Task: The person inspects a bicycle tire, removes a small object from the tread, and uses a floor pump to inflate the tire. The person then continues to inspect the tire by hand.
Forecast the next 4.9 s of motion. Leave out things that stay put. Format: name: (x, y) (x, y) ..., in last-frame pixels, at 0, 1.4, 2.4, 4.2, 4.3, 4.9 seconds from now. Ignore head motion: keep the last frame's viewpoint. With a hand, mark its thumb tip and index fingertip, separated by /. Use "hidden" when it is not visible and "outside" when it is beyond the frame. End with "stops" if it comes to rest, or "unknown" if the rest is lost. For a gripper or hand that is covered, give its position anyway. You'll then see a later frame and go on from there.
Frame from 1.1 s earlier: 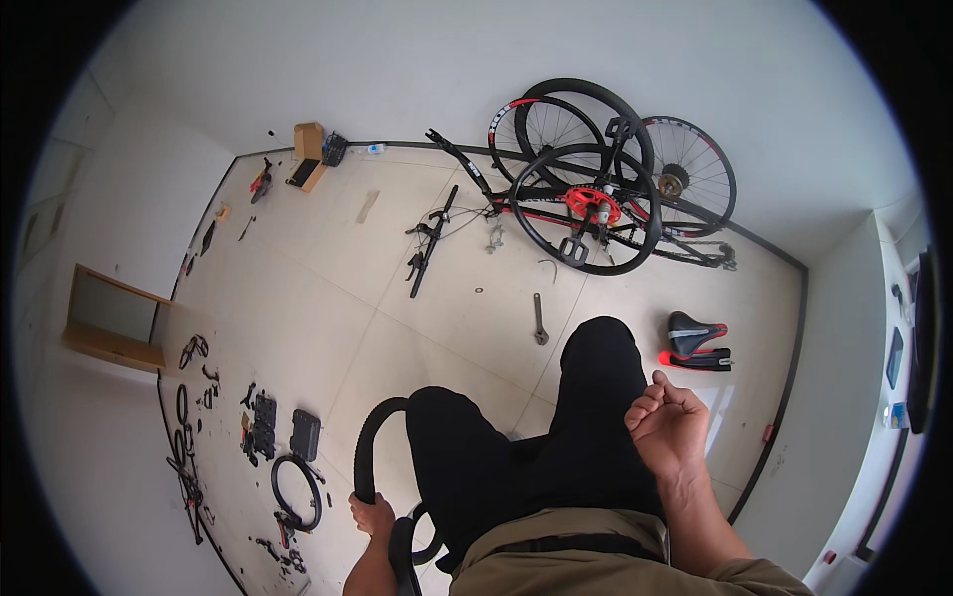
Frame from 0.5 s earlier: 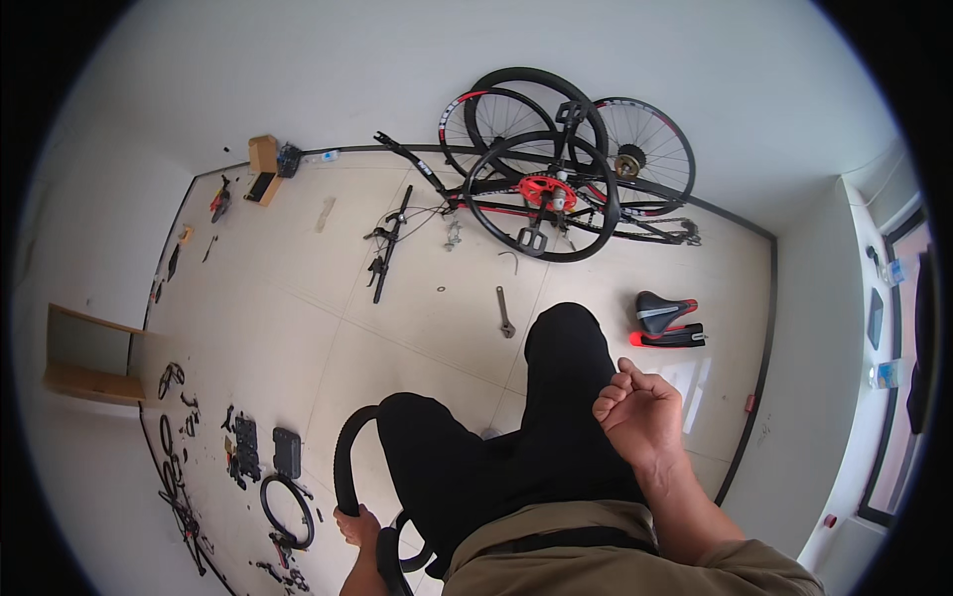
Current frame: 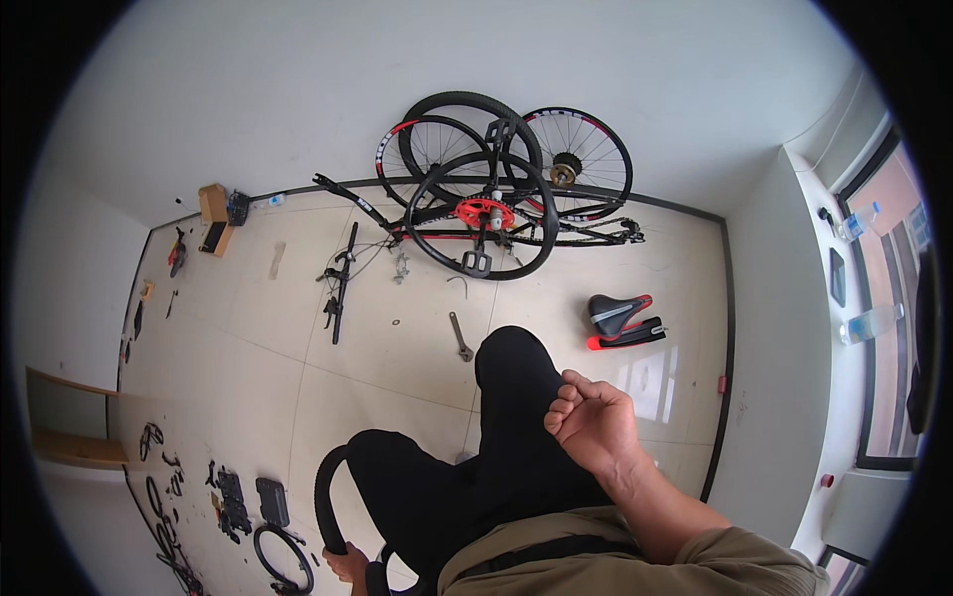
black knobby bicycle tire: (326, 507) (329, 502) (336, 506) (386, 353) (388, 352) (397, 371)
left hand: (345, 545)/(325, 547) (347, 537)/(328, 542) (356, 534)/(336, 537) (425, 385)/(417, 385) (427, 386)/(420, 386) (454, 405)/(447, 397)
right hand: (582, 383)/(572, 376) (580, 381)/(572, 374) (589, 377)/(579, 370) (608, 352)/(596, 348) (608, 353)/(596, 348) (597, 354)/(587, 351)

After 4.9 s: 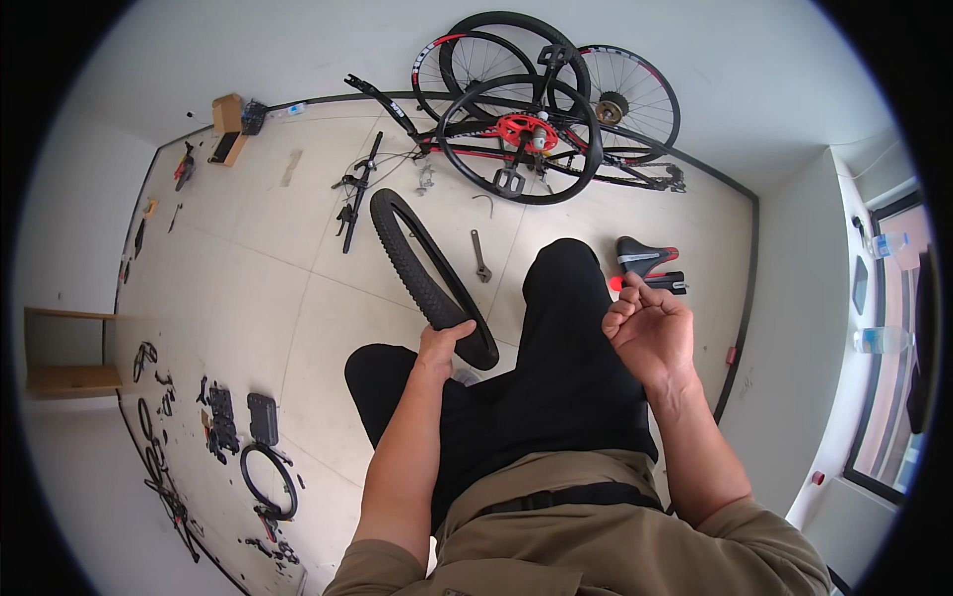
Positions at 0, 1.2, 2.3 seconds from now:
black knobby bicycle tire: (415, 279) (421, 287) (398, 293)
left hand: (473, 321)/(465, 313) (473, 318)/(464, 314) (440, 309)/(387, 304)

